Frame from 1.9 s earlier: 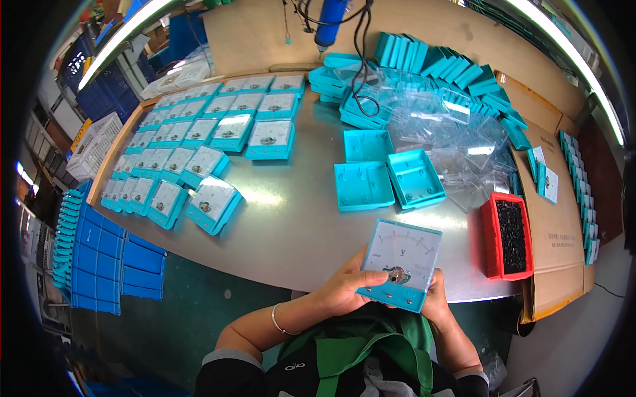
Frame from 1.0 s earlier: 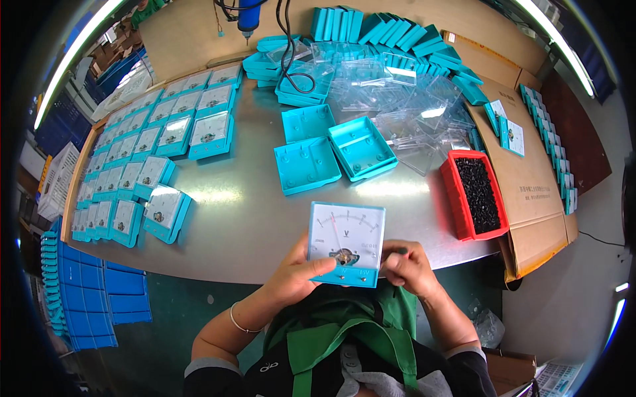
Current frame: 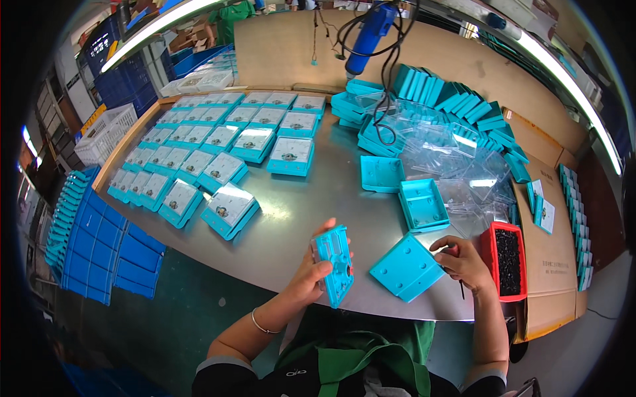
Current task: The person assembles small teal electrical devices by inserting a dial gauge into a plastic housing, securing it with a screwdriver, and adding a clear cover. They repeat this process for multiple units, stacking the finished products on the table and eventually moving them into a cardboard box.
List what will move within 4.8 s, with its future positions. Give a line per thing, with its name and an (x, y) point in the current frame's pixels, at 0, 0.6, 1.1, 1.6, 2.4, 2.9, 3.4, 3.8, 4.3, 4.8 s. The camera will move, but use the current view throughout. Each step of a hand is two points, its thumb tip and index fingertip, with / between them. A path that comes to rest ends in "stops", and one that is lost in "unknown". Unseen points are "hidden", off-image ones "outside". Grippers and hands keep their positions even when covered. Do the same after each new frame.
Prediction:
teal dial meter with clear cover: (333, 265) (362, 273) (369, 279) (381, 257) (285, 183) stops
teal plastic housing: (407, 266) (406, 276) (391, 276) (392, 249) hidden hidden hidden hidden hidden hidden
red-handled screwdriver: (458, 273) (426, 280) (426, 286) (426, 294) hidden hidden hidden (448, 274) (443, 284) (443, 268)
teal dial meter: (545, 215) (545, 215) (545, 215) (545, 215) (545, 215) (545, 212) (439, 234) (402, 263) (416, 277) (405, 278)
left hand: (328, 266)/(330, 222) (364, 275)/(363, 234) (378, 278)/(372, 239) (391, 288)/(379, 232) (293, 206)/(291, 175) (346, 265)/(352, 235) (386, 245)/(406, 249) (379, 275)/(384, 264) (391, 292)/(393, 281) (377, 275)/(383, 284)
right hand: (436, 258)/(433, 254) (416, 293)/(408, 253) (401, 297)/(394, 259) (396, 305)/(408, 261) (472, 259)/(475, 252) (520, 216)/(529, 216) (443, 281)/(445, 261) (457, 274)/(443, 270) (448, 276)/(444, 274) (426, 269)/(434, 244)

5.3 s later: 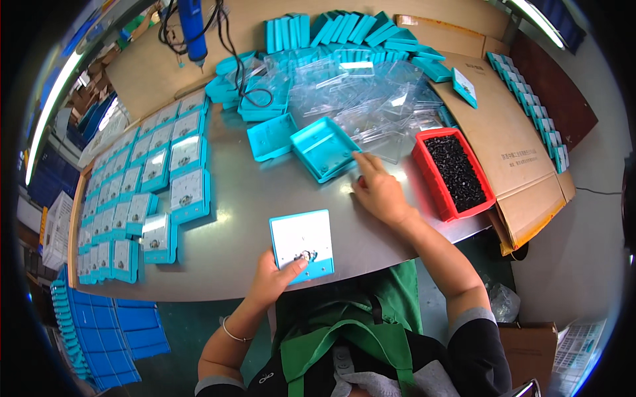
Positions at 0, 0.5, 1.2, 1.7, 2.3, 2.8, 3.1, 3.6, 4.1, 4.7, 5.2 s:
red-handled screwdriver: (362, 183) hidden hidden hidden (376, 242) (363, 250) (346, 250) (345, 243) (323, 216) (367, 214) (364, 220)
teal dial meter: (302, 245) (294, 248) (324, 253) (322, 229) (312, 208) (291, 200) (289, 205) (274, 206) (274, 204) (289, 201) (301, 199)
clear plastic cover: hidden (369, 181) (348, 216) (331, 243) (331, 243) (331, 243) (331, 243) (331, 243) (329, 232) (334, 233) (334, 233)
left hand: (305, 264)/(305, 249) (296, 263)/(297, 249) (330, 263)/(336, 237) (333, 240)/(336, 226) (321, 217)/(323, 207) (306, 208)/(312, 197) (298, 209)/(305, 199) (289, 210)/(296, 200) (272, 208)/(281, 200) (291, 206)/(297, 196) (308, 205)/(313, 196)
right hand: (354, 187)/(354, 158) (378, 201)/(377, 194) (352, 208)/(347, 207) (459, 183)/(460, 180) (380, 244)/(373, 237) (355, 257)/(353, 252) (345, 254)/(340, 250) (342, 252)/(342, 247) (329, 242)/(331, 223) (350, 225)/(350, 209) (349, 216)/(339, 209)

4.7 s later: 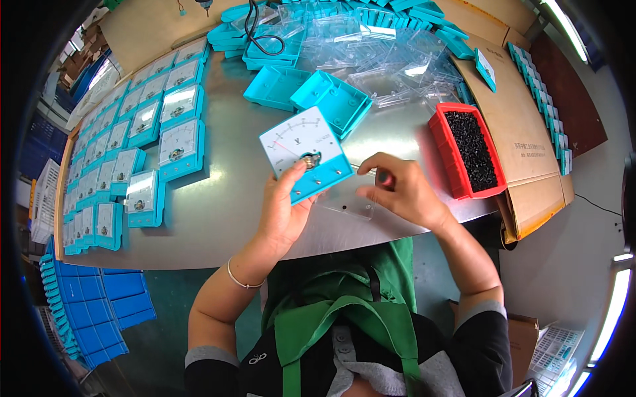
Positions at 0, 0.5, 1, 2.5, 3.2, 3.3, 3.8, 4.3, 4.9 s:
red-handled screwdriver: (384, 180) (385, 185) (378, 185) (403, 196) (378, 191) (378, 194) (388, 215) (367, 213) (339, 210)
teal dial meter: (306, 155) (319, 157) (318, 159) (275, 178) (330, 203) (330, 203) (333, 209) (338, 212) (299, 176)
clear plastic cover: (348, 197) (348, 197) (348, 197) (360, 183) (329, 186) (330, 187) (334, 199) (340, 202) (286, 178)
small black plug: (344, 207) hidden hidden (360, 197) hidden hidden hidden hidden hidden
left hand: (299, 162)/(306, 152) (319, 164)/(323, 154) (321, 165)/(323, 153) (281, 195)/(280, 178) (284, 188)/(323, 189) (285, 188)/(325, 189) (328, 224)/(333, 202) (324, 225)/(337, 208) (321, 203)/(273, 145)
right hand: (364, 190)/(365, 172) (369, 179)/(360, 170) (371, 191)/(357, 185) (380, 215)/(375, 178) (357, 216)/(348, 177) (358, 219)/(348, 181) (366, 223)/(361, 187) (342, 236)/(334, 227) (321, 208)/(337, 198)

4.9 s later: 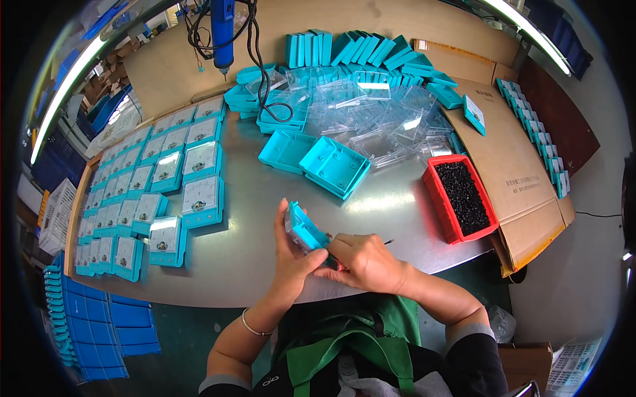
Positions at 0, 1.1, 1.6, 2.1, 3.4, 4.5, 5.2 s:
red-handled screwdriver: (343, 260) hidden hidden (316, 268) hidden hidden hidden
teal dial meter: (308, 231) (282, 263) (317, 259) (258, 260) (204, 253) (194, 265) (194, 266)
teal plastic housing: (335, 166) (330, 219) (343, 247) (265, 247) hidden hidden hidden
clear plastic cover: (297, 232) (263, 257) (305, 251) (254, 265) hidden hidden hidden
left hand: (327, 254)/(286, 204) (278, 271)/(271, 221) (329, 270)/(305, 216) (289, 283)/(241, 234) (242, 230)/(228, 200) (219, 242)/(214, 213) (221, 240)/(212, 214)
right hand: (327, 258)/(341, 250) (342, 242)/(342, 201) (352, 259)/(340, 226) (294, 296)/(281, 242) (208, 121)/(219, 109) (195, 124)/(208, 113) (187, 122)/(198, 110)

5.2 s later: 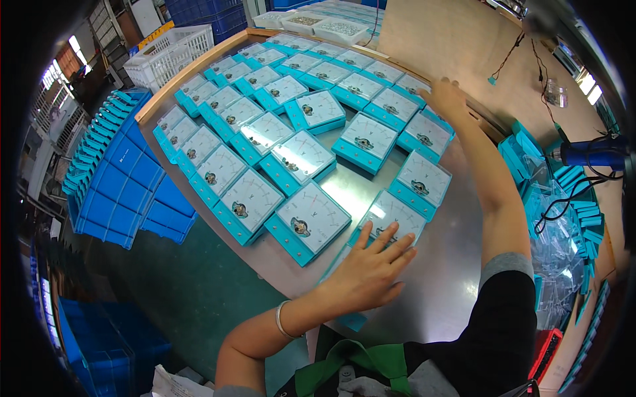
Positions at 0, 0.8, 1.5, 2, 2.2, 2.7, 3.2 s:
assembled teal meter: (426, 136) (422, 138) (429, 133) (434, 125) (434, 125) hidden hidden
left hand: (398, 284)/(411, 251) (401, 269)/(407, 239) (302, 136)/(308, 107) (278, 70)/(282, 57) (288, 64)/(292, 54) (286, 70)/(290, 63) (311, 89)/(319, 77)
right hand: (418, 95)/(433, 93) (409, 126)/(409, 113) (416, 124)/(420, 109) (372, 96)/(384, 82) (362, 87)/(380, 80) (351, 97)/(369, 98) (371, 97)/(390, 90)

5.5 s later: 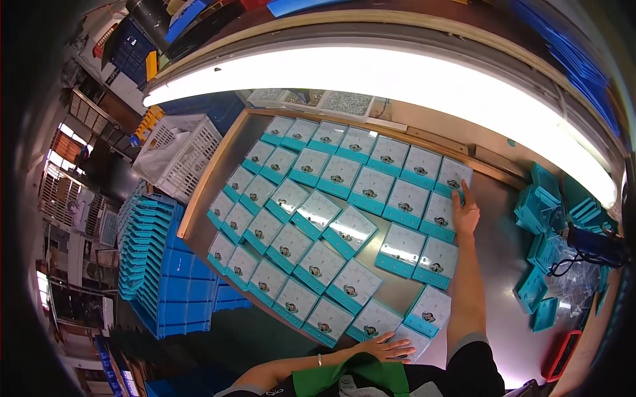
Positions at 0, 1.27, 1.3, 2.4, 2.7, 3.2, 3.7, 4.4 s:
teal dial meter with clear cover: (429, 311) (429, 311) (429, 311) (446, 284) (447, 282) (460, 279) (438, 265) (452, 283)
teal dial meter: (409, 343) (410, 328) (410, 329) (405, 333) (405, 334) (422, 312) stops
assembled teal meter: (376, 322) (376, 310) (376, 310) (372, 317) (372, 318) (389, 296) stops
assembled teal meter: (440, 216) (422, 220) stops
assembled teal meter: (454, 179) (435, 180) stops
left hand: (396, 365)/(414, 358) (393, 352)/(414, 342) (392, 352)/(414, 341) (392, 352)/(407, 348) (391, 354)/(408, 348) (406, 335)/(428, 327) stops
right hand: (454, 193)/(463, 182) (469, 259)/(478, 245) (472, 272)/(480, 260) (462, 275)/(467, 271) (464, 279)/(466, 279) (471, 282)/(472, 281) (445, 277)/(449, 276) (453, 290)/(470, 264)

